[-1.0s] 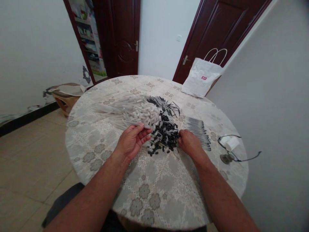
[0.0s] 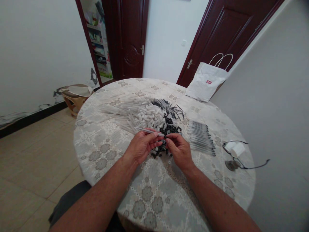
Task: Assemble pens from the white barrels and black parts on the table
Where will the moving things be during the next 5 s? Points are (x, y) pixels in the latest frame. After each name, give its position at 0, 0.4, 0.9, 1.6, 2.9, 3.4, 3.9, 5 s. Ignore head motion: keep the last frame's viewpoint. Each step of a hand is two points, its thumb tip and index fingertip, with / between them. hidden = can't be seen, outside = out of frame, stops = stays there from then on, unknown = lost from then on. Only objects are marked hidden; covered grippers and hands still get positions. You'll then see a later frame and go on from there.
translucent white pen barrel: (152, 132) (152, 132) (152, 133) (154, 134) (154, 135) (153, 136) (154, 135) (158, 135)
left hand: (159, 134)/(156, 133) (160, 134)/(157, 134) (161, 135)/(158, 134) (163, 136)/(159, 135) (163, 137)/(160, 137) (164, 138)/(160, 138) (164, 138)/(160, 138) (158, 146)/(160, 145)
right hand: (167, 140)/(166, 138) (168, 140)/(167, 138) (168, 141)/(167, 139) (169, 141)/(168, 138) (168, 143)/(167, 144) (169, 143)/(167, 146) (169, 144)/(168, 145) (171, 140)/(167, 139)

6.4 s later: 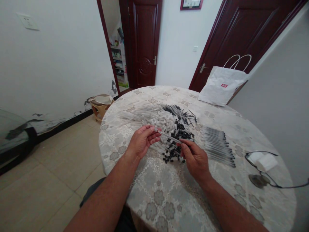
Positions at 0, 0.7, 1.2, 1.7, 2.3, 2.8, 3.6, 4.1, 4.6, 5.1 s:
translucent white pen barrel: (169, 137) (167, 139) (169, 139) (179, 150) (211, 151) (210, 151) hidden hidden hidden hidden
left hand: (156, 128)/(154, 128) (158, 130)/(158, 130) (161, 131)/(161, 132) (173, 148)/(173, 147) (162, 146)/(163, 144) (159, 148)/(161, 146) (159, 153)/(162, 154) (158, 152)/(161, 150) (159, 147)/(158, 148) (151, 147)/(153, 145)
right hand: (182, 145)/(179, 141) (178, 150)/(174, 144) (177, 144)/(175, 144) (190, 154)/(188, 154) (217, 152)/(213, 151) (217, 151)/(214, 150) (202, 142)/(200, 142) (201, 143)/(200, 142) (198, 143)/(197, 143) (192, 144)/(190, 140)

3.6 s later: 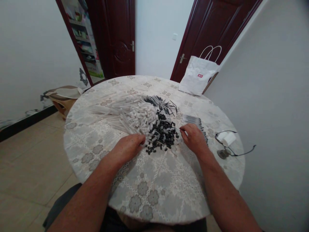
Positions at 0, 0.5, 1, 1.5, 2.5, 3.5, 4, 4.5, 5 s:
translucent white pen barrel: hidden hidden hidden hidden hidden hidden (111, 128) (109, 129) (106, 121)
left hand: (140, 147)/(144, 148) (139, 146)/(143, 144) (139, 141)/(139, 142) (132, 142)/(134, 140) (116, 134)/(120, 129) (116, 131)/(113, 130) (111, 132)/(108, 129) (111, 128)/(110, 131) (107, 116)/(106, 118)
right hand: (181, 131)/(180, 131) (181, 131)/(180, 131) (178, 132)/(177, 132) (172, 133)/(171, 130) (175, 134)/(174, 132) (174, 135)/(172, 133) (179, 130)/(178, 129) (180, 120)/(180, 120) (177, 119)/(178, 118)

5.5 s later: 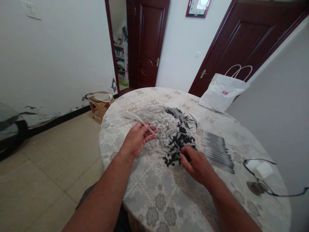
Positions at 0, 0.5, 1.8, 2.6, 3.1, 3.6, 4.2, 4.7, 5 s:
translucent white pen barrel: (146, 126) (152, 129) (155, 131) (159, 133) (169, 140) (170, 141) stops
thin black ink refill: (178, 148) (171, 148) hidden hidden hidden hidden hidden hidden hidden
small black pen tip: hidden hidden hidden (175, 156) (179, 146) (180, 146) (181, 147) stops
left hand: (149, 125)/(149, 125) (156, 127)/(155, 130) (155, 128)/(156, 131) (163, 131)/(160, 133) (172, 139)/(169, 139) (174, 141)/(170, 139) (175, 143)/(171, 141) stops
right hand: (182, 154)/(182, 156) (179, 157)/(179, 159) (194, 151)/(192, 150) (177, 159)/(176, 159) (179, 149)/(181, 147) (180, 148)/(181, 147) (183, 149)/(181, 153) (183, 150)/(182, 158) (182, 152)/(182, 151)

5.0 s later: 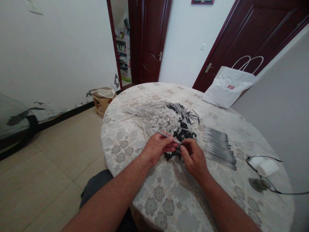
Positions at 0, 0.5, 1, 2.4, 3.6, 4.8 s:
left hand: (175, 138)/(171, 138) (175, 138)/(171, 137) (176, 138)/(172, 138) (146, 145)/(147, 144) (154, 129)/(158, 128) (161, 126)/(160, 126)
right hand: (182, 147)/(182, 146) (182, 147)/(182, 146) (183, 146)/(181, 150) (184, 147)/(182, 145) (184, 146)/(182, 144) (178, 146)/(175, 148)

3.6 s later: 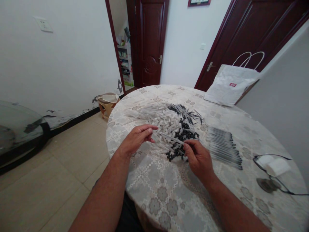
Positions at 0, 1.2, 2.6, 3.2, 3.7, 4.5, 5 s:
translucent white pen barrel: (171, 138) (170, 139) (219, 153) (215, 150) hidden hidden hidden
left hand: (154, 130)/(159, 129) (161, 127)/(160, 127) (152, 149)/(152, 146) (153, 149)/(153, 149) (153, 146)/(154, 147) (150, 142)/(152, 136) (150, 138)/(152, 135)
right hand: (185, 146)/(184, 144) (179, 146)/(177, 149) (227, 157)/(222, 154) (220, 149)/(218, 150) (210, 144)/(209, 145) (205, 145)/(204, 145) (205, 145)/(204, 145)

